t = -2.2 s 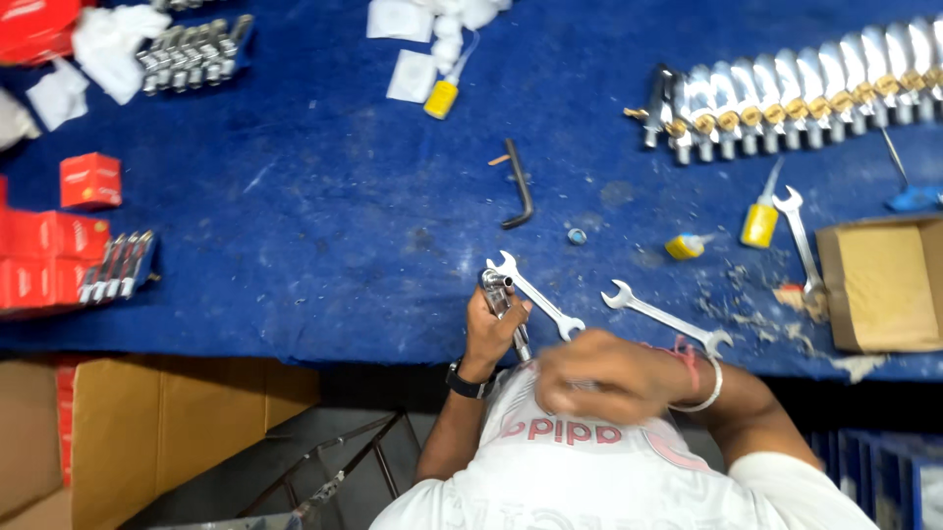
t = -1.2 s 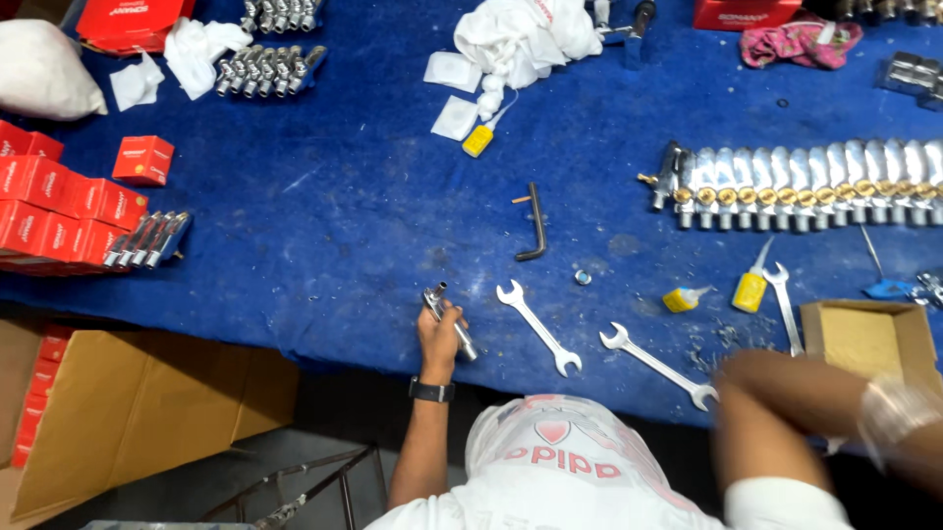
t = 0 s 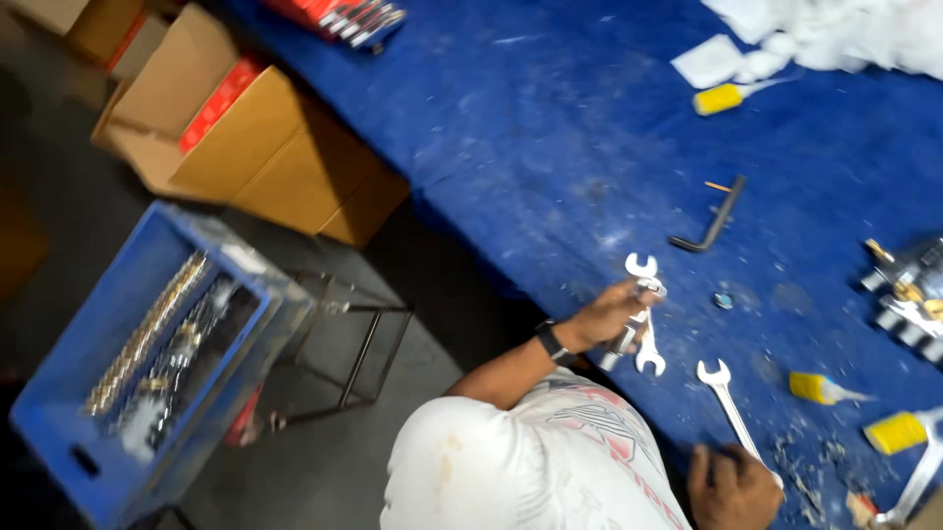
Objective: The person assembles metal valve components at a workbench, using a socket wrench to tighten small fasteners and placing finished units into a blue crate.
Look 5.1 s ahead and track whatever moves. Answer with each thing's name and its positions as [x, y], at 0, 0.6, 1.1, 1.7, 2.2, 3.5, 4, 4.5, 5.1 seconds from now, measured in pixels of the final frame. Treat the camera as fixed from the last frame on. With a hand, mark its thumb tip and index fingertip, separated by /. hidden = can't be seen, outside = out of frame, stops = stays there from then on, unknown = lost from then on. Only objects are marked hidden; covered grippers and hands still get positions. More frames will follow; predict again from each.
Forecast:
chrome valve body: [631, 321] [628, 344] [653, 368] [680, 344] [665, 353] [646, 346] [663, 328] [635, 320] [772, 464]
double open-ended steel wrench: [735, 418] [728, 405] [717, 382] [740, 368] [760, 357] [736, 342] [684, 357] [728, 377] [721, 379]
left hand: [650, 295]/[661, 298] [647, 364]/[648, 331] [660, 401]/[662, 359] [709, 375]/[689, 322] [673, 380]/[663, 336] [648, 368]/[639, 330] [674, 359]/[673, 323] [663, 315]/[660, 315] [812, 461]/[802, 459]
right hand: [698, 445]/[717, 446] [725, 419]/[731, 410] [717, 386]/[718, 373] [661, 370]/[649, 361] [739, 358]/[757, 359] [704, 349]/[724, 341] [674, 355]/[679, 362] [743, 395]/[755, 391] outside

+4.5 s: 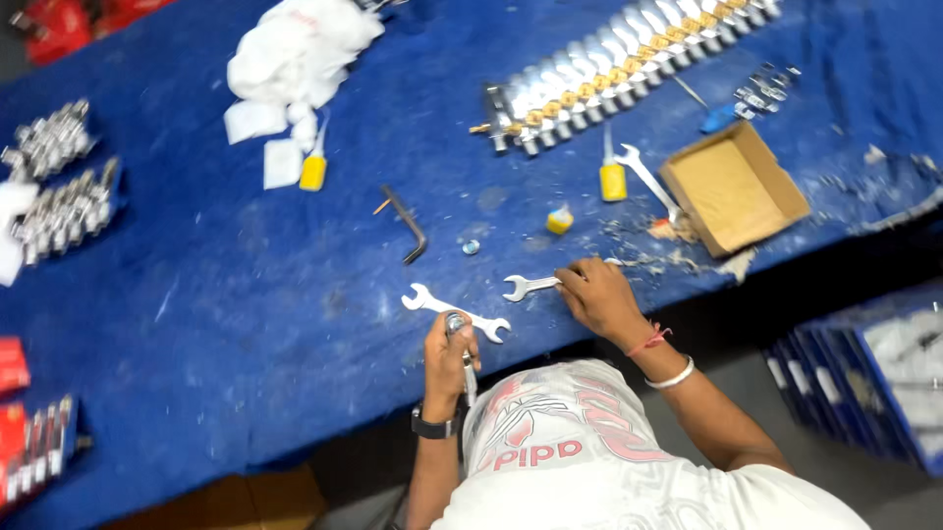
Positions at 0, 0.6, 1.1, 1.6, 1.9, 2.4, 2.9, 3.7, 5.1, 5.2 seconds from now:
chrome valve body: [463, 350] [666, 291] [901, 167] outside outside outside hidden hidden hidden hidden
double open-ended steel wrench: [558, 278] [586, 273] stops
chrome valve body: [60, 434] hidden hidden hidden hidden hidden hidden [58, 450] [480, 360] [493, 353]
left hand: [467, 327]/[470, 325] [623, 283]/[624, 282] [787, 188]/[796, 172] [688, 215]/[666, 201] [624, 275]/[609, 273] [615, 270]/[600, 272] [572, 304]/[574, 300] [91, 427]/[52, 446] [480, 341]/[491, 340] [493, 339]/[502, 338]
right hand: [563, 292]/[564, 281] [815, 269]/[781, 277] [811, 225]/[806, 235] [899, 31]/[907, 25] outside outside unknown

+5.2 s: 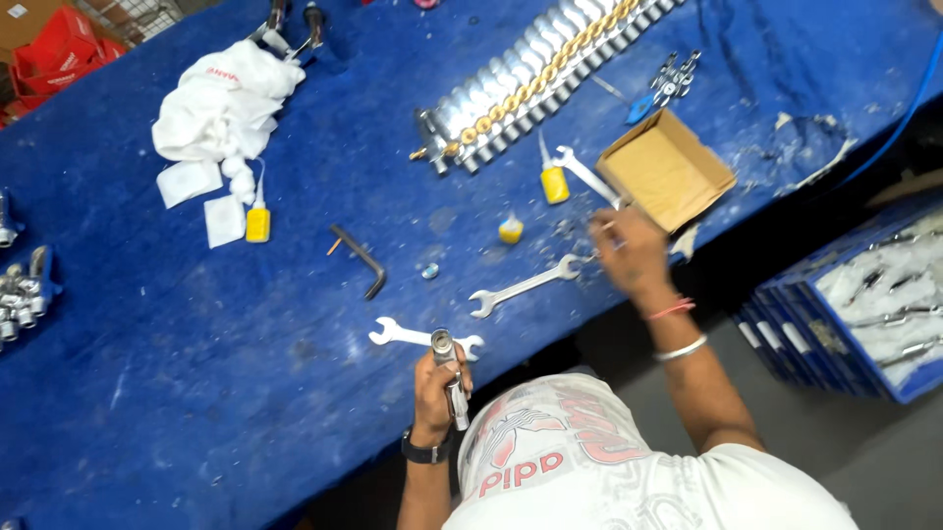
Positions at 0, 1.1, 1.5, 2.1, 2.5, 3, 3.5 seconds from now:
chrome valve body: [451, 378] [577, 305] [530, 350] [509, 344] [506, 343] [514, 350] [444, 347]
left hand: [451, 363]/[461, 360] [577, 290]/[580, 288] [524, 334]/[530, 332] [507, 331]/[511, 332] [504, 327]/[503, 329] [513, 331]/[518, 332] [451, 347]/[441, 338]
right hand: [594, 231]/[597, 218] [713, 114]/[694, 129] [571, 250]/[589, 257] [609, 242]/[614, 239] [583, 249]/[586, 245] [593, 233]/[587, 216] [627, 214]/[629, 201]

